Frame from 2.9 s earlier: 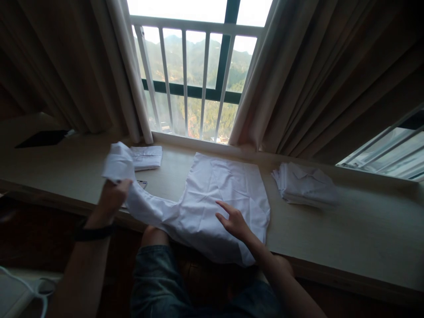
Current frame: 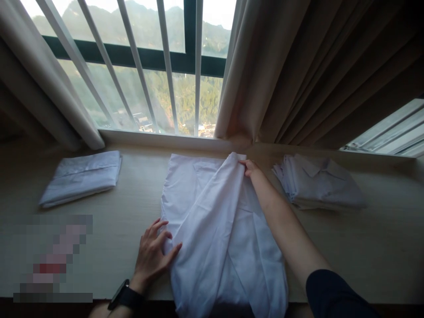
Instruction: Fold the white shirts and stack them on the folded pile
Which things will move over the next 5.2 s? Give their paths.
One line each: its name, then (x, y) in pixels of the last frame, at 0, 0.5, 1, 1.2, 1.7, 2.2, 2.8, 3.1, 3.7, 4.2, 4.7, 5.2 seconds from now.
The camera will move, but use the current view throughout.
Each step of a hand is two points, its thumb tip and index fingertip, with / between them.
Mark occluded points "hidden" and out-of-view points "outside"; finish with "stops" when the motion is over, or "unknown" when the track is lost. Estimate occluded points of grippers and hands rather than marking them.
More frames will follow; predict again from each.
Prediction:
white button-up shirt: (222, 231) (222, 232) (222, 228) (220, 229) (220, 229) (220, 239) (219, 261) (219, 267) (212, 271) (204, 264) (187, 234) (210, 234)
left hand: (177, 243)/(171, 239) (175, 241)/(171, 237) (176, 241)/(171, 236) (176, 241)/(170, 236) (160, 265)/(151, 258) outside/(186, 313) outside outside outside outside (61, 237)/(80, 217) (120, 195)/(123, 188)

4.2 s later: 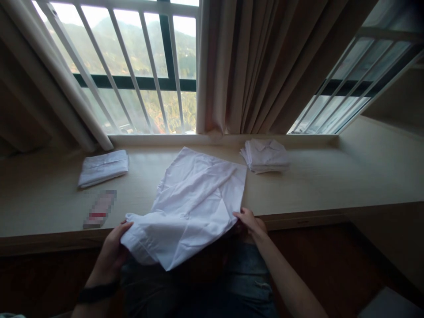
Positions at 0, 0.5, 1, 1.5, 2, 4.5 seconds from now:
white button-up shirt: (192, 205) (181, 194) (197, 195) (198, 195) (200, 192) (194, 185)
left hand: (134, 223)/(136, 221) (120, 174)/(122, 172) (135, 171)/(135, 169) (178, 182)/(181, 175) (187, 191)/(191, 182) (147, 201)/(143, 205)
right hand: (232, 213)/(234, 215) (209, 181)/(207, 173) (227, 192)/(228, 183) (226, 187)/(224, 179) (247, 193)/(248, 193) (256, 193)/(258, 195)

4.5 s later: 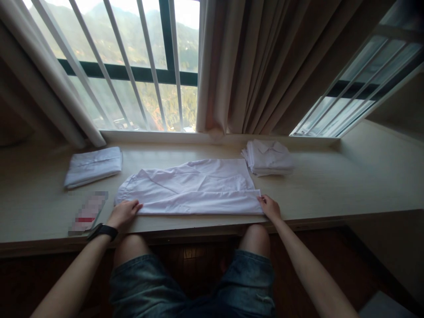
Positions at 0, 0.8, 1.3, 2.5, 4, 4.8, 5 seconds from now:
white button-up shirt: (193, 188) (194, 192) (192, 189) (187, 194) (191, 194) (198, 198) (198, 199)
left hand: (142, 204)/(137, 209) (173, 210)/(173, 199) (186, 208)/(189, 197) (224, 199)/(227, 190) (222, 199)/(223, 197) (169, 175)/(168, 176) (162, 175)/(164, 175)
right hand: (259, 197)/(260, 200) (230, 207)/(227, 197) (232, 207)/(230, 197) (235, 164)/(231, 159) (239, 197)/(235, 186) (231, 199)/(228, 191) (231, 199)/(228, 191)

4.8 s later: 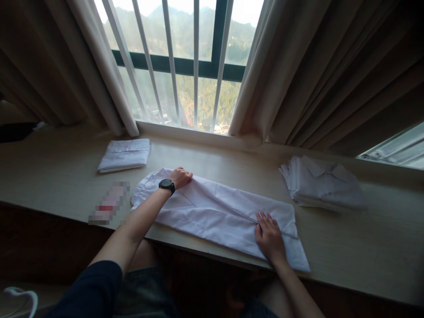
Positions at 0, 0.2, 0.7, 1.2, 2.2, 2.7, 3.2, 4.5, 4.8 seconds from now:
white button-up shirt: (219, 215) (218, 216) (217, 214) (216, 216) (213, 216) (211, 216) (207, 212) stops
left hand: (190, 179)/(190, 179) (183, 177)/(186, 177) (178, 176)/(177, 176) (181, 188)/(185, 184) (176, 186)/(177, 177) (166, 182)/(169, 183) (193, 203)/(204, 198) (200, 198)/(201, 187) (211, 216)/(216, 204)
right hand: (258, 227)/(256, 214) (259, 227)/(256, 214) (253, 224)/(251, 212) (198, 183)/(198, 181) (203, 210)/(198, 201) (203, 210)/(203, 199) (251, 225)/(247, 211) (284, 224)/(280, 228) (285, 228)/(282, 227)

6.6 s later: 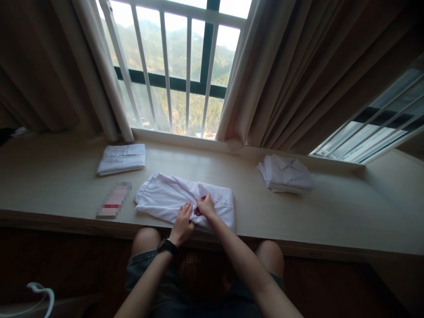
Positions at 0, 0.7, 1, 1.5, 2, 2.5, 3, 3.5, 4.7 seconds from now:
white button-up shirt: (190, 202) (190, 202) (191, 204) (191, 204) (191, 204) (191, 204) (192, 205) (202, 205) (218, 201)
left hand: (190, 220)/(195, 203) (205, 219)/(205, 205) (205, 219)/(205, 206) (205, 219)/(204, 205) (205, 220)/(204, 206) (205, 220)/(204, 206) (205, 220)/(205, 205) (203, 218)/(208, 207) (200, 189)/(200, 197)
right hand: (196, 198)/(200, 197) (203, 200)/(204, 191) (211, 200)/(208, 191) (198, 199)/(195, 191) (203, 194)/(203, 184) (217, 195)/(216, 188) (223, 195)/(221, 189) (238, 210)/(239, 203) (238, 194)/(236, 195)

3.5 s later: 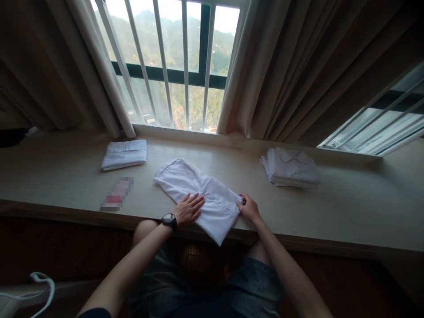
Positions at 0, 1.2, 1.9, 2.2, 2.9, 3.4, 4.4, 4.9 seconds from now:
white button-up shirt: (200, 199) (216, 195) (216, 189) (217, 189) (216, 188) (215, 207) (215, 201) (216, 200)
left hand: (200, 212)/(206, 201) (199, 183)/(199, 191) (200, 175)/(199, 182) (203, 174)/(202, 181) (213, 194)/(213, 185) (211, 200)/(213, 191) (212, 168)/(211, 172) (216, 168)/(214, 169)
right hand: (237, 204)/(238, 198) (238, 189)/(236, 190) (238, 184)/(237, 185) (237, 183)/(236, 185) (218, 194)/(217, 184) (219, 183)/(219, 185) (217, 175)/(216, 177) (215, 176)/(216, 179)

